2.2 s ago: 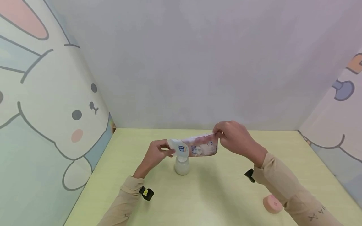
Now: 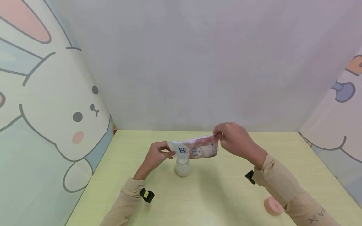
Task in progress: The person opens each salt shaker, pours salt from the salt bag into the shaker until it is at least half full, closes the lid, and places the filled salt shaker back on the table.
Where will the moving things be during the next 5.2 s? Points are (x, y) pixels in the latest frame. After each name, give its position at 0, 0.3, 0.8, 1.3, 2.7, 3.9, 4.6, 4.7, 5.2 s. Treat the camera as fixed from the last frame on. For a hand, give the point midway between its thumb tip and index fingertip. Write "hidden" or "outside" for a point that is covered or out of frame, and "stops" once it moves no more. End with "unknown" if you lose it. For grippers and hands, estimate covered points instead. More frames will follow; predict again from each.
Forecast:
pink and white salt bag: (195, 148) (194, 149) (194, 149) (194, 149) (194, 148) (195, 148) (199, 149) (200, 149) (203, 149)
right hand: (219, 136) (218, 136) (218, 136) (218, 136) (217, 136) (220, 137) (226, 139) (227, 140) (232, 143)

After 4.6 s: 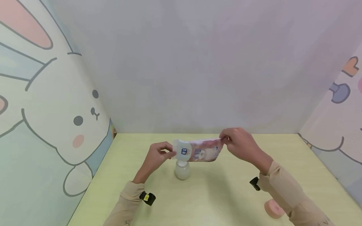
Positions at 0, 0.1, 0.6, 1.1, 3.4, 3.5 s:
pink and white salt bag: (198, 151) (199, 151) (202, 150) (205, 150) (228, 158) (229, 158)
left hand: (175, 154) (175, 153) (179, 151) (183, 148) unknown
right hand: (224, 141) (225, 141) (230, 144) (232, 147) (238, 162) (238, 161)

